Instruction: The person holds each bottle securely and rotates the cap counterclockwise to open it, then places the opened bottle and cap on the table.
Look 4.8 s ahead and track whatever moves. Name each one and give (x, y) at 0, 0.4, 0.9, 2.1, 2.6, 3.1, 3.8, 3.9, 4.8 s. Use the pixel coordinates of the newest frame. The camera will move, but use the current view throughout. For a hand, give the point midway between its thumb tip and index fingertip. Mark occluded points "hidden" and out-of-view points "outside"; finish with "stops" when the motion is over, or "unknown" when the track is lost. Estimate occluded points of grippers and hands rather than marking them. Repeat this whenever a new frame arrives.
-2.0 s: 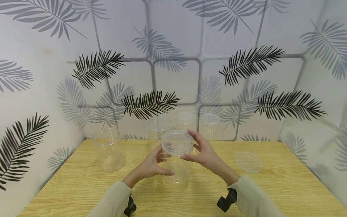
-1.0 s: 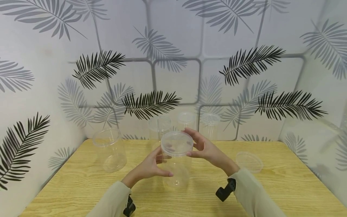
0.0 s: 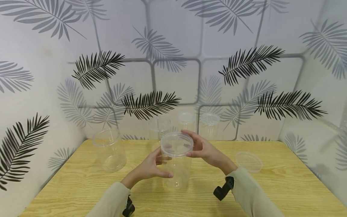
clear plastic jar: (177, 166) (175, 165) (175, 164) (175, 164) (176, 165) (177, 166) (174, 165) (171, 164) (146, 152)
translucent round lid: (177, 144) (175, 142) (175, 141) (175, 141) (176, 142) (177, 142) (186, 133) (190, 132) (221, 139)
left hand: (173, 154) (172, 153) (172, 152) (172, 152) (173, 153) (173, 154) (170, 155) (169, 155) (145, 152)
right hand: (183, 138) (185, 138) (182, 139) (182, 138) (183, 138) (183, 137) (191, 130) (194, 129) (221, 134)

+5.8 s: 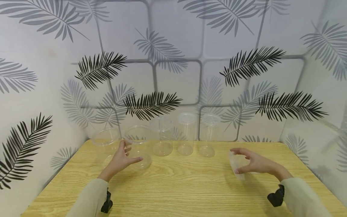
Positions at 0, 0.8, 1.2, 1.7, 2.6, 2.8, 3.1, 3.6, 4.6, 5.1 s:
clear plastic jar: (139, 148) (135, 146) (133, 145) stops
translucent round lid: (236, 165) (238, 174) (238, 176) stops
left hand: (140, 147) (136, 144) (132, 141) (132, 137) (137, 124) (140, 123) (148, 124) (158, 131) stops
right hand: (229, 155) (227, 167) (227, 169) (226, 168) (207, 142) (200, 138) (191, 134) (182, 130) (172, 127) (171, 125)

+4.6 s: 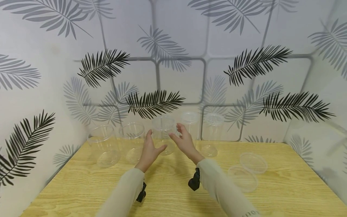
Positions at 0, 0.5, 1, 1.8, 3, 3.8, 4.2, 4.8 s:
clear plastic jar: (164, 138) (164, 138) (164, 139) (164, 142) (175, 153) (181, 157) (181, 159) (182, 161)
translucent round lid: (164, 124) (163, 123) (163, 122) (163, 125) (175, 133) (182, 137) (183, 139) (183, 141)
left hand: (161, 135) (161, 133) (161, 132) (161, 134) (171, 143) (176, 145) (179, 147) (179, 149)
right hand: (174, 126) (173, 124) (173, 123) (173, 125) (181, 131) (187, 134) (188, 136) (187, 138)

